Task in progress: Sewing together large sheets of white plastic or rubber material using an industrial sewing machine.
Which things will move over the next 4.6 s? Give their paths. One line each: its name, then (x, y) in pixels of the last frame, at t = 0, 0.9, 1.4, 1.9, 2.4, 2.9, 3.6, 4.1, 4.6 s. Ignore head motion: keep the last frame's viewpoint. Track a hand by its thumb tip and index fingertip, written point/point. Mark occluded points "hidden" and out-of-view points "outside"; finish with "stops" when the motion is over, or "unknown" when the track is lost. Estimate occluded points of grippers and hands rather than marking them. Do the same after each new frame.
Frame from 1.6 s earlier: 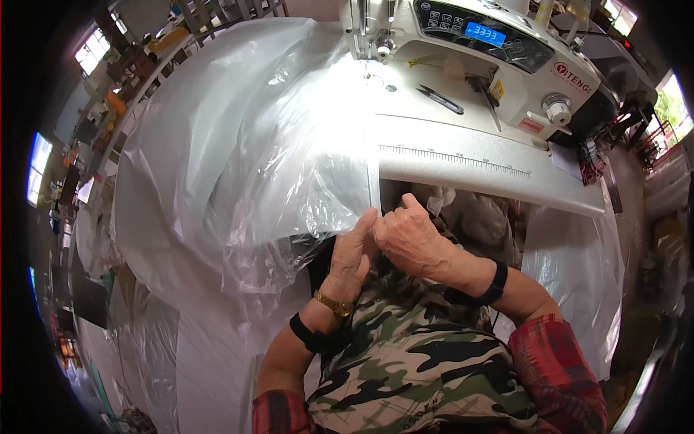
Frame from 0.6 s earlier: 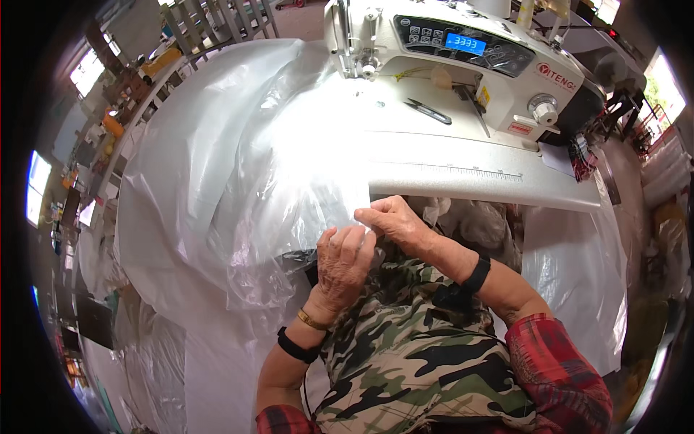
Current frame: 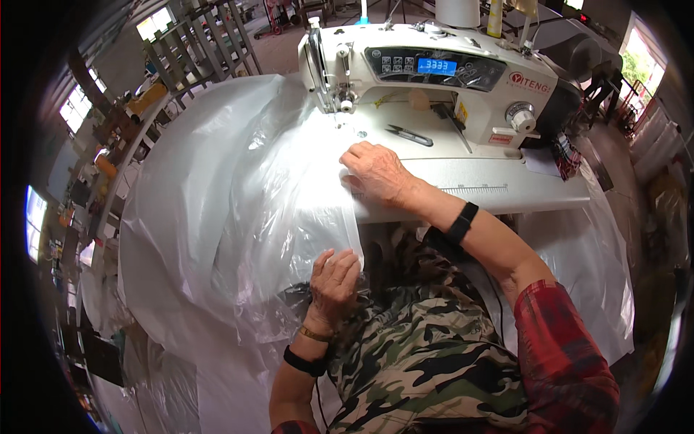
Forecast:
large translucent white plastic sheeting: (241, 212) (222, 192) (226, 180) (228, 179) (226, 179) (221, 188) (217, 194) (220, 186) (219, 188)
left hand: (353, 268)/(357, 264) (332, 178)/(332, 174) (332, 160)/(329, 163) (332, 157)/(328, 160) (331, 166)/(328, 157) (330, 159)/(324, 164) (331, 159)/(330, 157) (331, 169)/(334, 164) (327, 157)/(327, 155)
right hand: (345, 183)/(348, 169) (351, 181)/(339, 164) (337, 164)/(343, 163) (339, 163)/(344, 161) (340, 156)/(341, 157) (345, 155)/(347, 156) (348, 160)/(348, 156) (354, 164)/(352, 164) (359, 157)/(350, 152)

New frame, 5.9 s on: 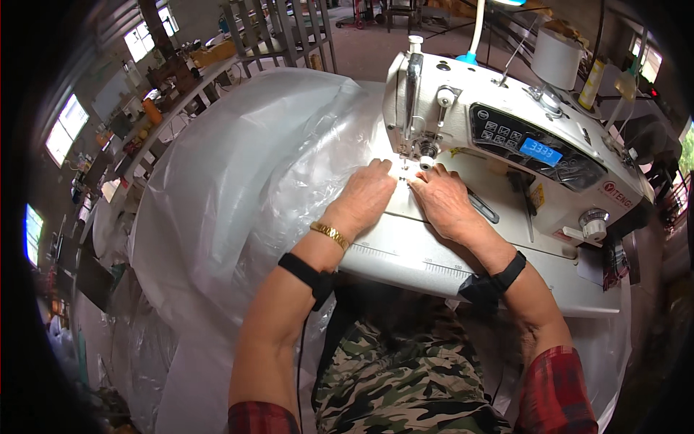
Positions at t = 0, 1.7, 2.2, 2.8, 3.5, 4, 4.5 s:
large translucent white plastic sheeting: (252, 206) (247, 229) (251, 237) (254, 235) (260, 243) (259, 253) (256, 263)
left hand: (387, 185)/(388, 181) (281, 206)/(281, 199) (257, 203)/(251, 210) (258, 203)/(253, 206) (255, 206)/(251, 202) (220, 228)/(220, 215) (386, 323)/(370, 311)
right hand: (424, 194)/(419, 190) (308, 351)/(291, 341) (315, 296)/(311, 294) (318, 263)/(315, 267) (334, 293)/(331, 293) (369, 330)/(356, 338) (359, 331)/(353, 333)

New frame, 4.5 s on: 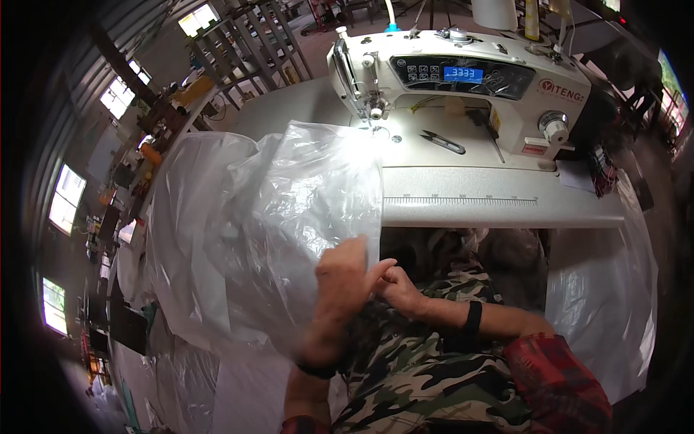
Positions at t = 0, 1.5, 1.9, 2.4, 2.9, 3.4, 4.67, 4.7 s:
large translucent white plastic sheeting: (266, 233) (253, 250) (255, 243) (263, 224) (269, 200) (265, 200) (269, 215) (269, 215)
left hand: (382, 259)/(367, 252) (362, 294)/(364, 268) (362, 292)/(355, 263) (369, 276)/(371, 260) (370, 200)/(367, 202) (345, 185)/(338, 168) (310, 187)/(300, 172) (310, 187)/(300, 172)
right hand: (368, 282)/(365, 287) (378, 171)/(371, 168) (372, 175)/(371, 168) (370, 183)/(375, 165) (371, 187)/(372, 168) (384, 170)/(378, 165) (355, 258)/(362, 262) (357, 261)/(362, 267)

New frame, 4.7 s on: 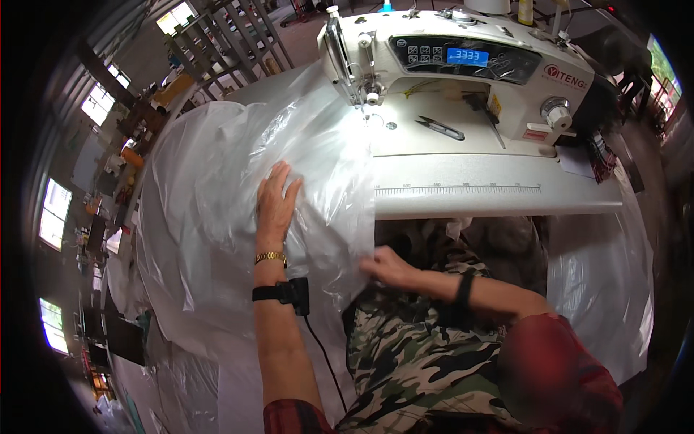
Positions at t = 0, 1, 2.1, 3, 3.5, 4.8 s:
large translucent white plastic sheeting: (258, 214) (262, 218) (264, 238) (253, 239) (256, 236) (257, 198)
left hand: (299, 181)/(288, 166) (349, 279)/(345, 282) (371, 320)/(376, 310) (355, 320)/(347, 295) (384, 314)/(383, 298) (362, 159)/(358, 157)
right hand: (355, 257)/(359, 262) (358, 323)/(360, 322) (376, 345)/(386, 341) (330, 320)/(325, 312) (372, 182)/(374, 171) (372, 166)/(361, 149)

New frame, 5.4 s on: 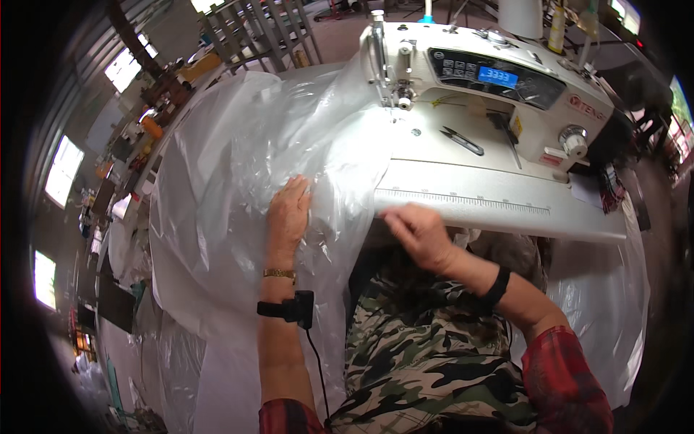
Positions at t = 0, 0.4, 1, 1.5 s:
right hand: (389, 220)/(388, 216) (336, 265)/(349, 262) (334, 260)/(340, 259) (353, 313)/(359, 316)

